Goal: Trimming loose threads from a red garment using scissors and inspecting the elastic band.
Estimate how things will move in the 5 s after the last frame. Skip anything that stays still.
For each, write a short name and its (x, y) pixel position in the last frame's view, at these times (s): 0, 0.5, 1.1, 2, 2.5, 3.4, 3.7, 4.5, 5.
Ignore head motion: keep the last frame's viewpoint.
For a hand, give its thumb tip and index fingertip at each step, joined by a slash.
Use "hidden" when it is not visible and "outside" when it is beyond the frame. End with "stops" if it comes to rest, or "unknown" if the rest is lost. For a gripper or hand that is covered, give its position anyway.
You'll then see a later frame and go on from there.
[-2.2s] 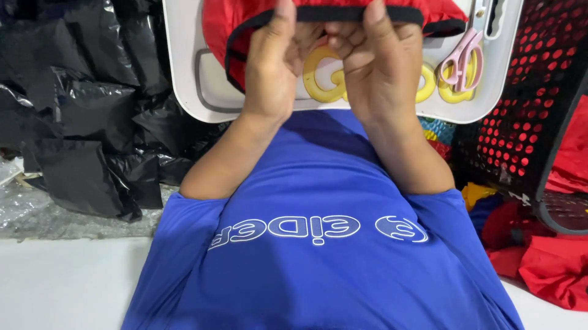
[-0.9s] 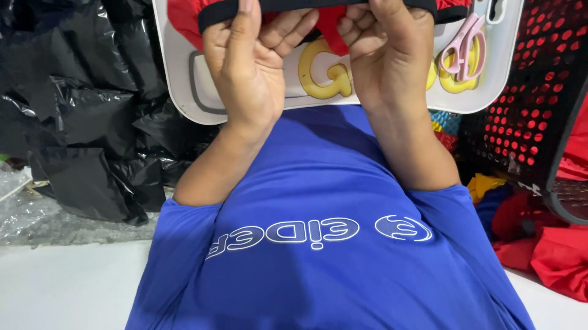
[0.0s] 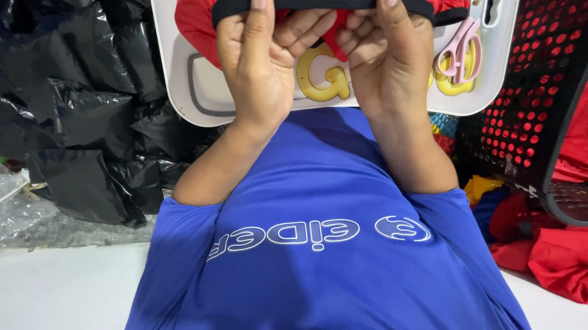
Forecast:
red garment with black elastic trim: (326, 7) (311, 20) (319, 32) (328, 28) (311, 23) (316, 22) (321, 19) (309, 12) (306, 13)
left hand: (263, 4)/(261, 25) (253, 6)/(280, 12) (251, 7)/(260, 11) (263, 11)/(263, 15) (266, 13)/(289, 14) (243, 16)/(280, 31) (226, 12)/(254, 30) (222, 9)/(241, 61) (210, 10)/(239, 45)
right hand: outside/(369, 10) (358, 11)/(345, 13) (371, 13)/(362, 11) (372, 19)/(344, 47) (333, 19)/(338, 22) (371, 15)/(351, 15) (389, 10)/(377, 11) (378, 4)/(370, 10) (393, 3)/(384, 17)

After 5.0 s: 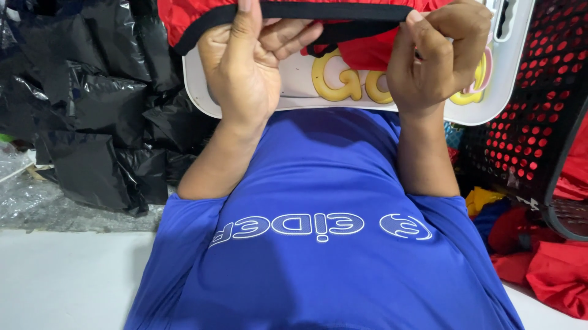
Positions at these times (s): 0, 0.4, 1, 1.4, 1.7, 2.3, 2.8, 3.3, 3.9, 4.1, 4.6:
red garment with black elastic trim: (338, 14) (333, 14) (341, 19) (343, 18) (345, 17) (353, 22) (355, 12) (356, 7) (357, 15) (357, 17) (347, 12)
left hand: (248, 4)/(270, 40) (295, 14)/(323, 9) (240, 1)/(267, 10) (242, 3)/(268, 22) (263, 3)/(278, 31) (251, 9)/outside outside/(291, 7) (289, 11)/(326, 23) outside/(309, 27) outside/(311, 28) (295, 8)/(314, 37)
right hand: (422, 10)/(412, 23) (365, 24)/(362, 26) (432, 7)/(421, 16) (425, 9)/(416, 18) (379, 11)/(390, 11) (396, 13)/(384, 11) (417, 6)/(409, 9) (363, 15)/(386, 5) (397, 6)/(387, 9) (396, 7)/(386, 7) (362, 17)/(366, 20)

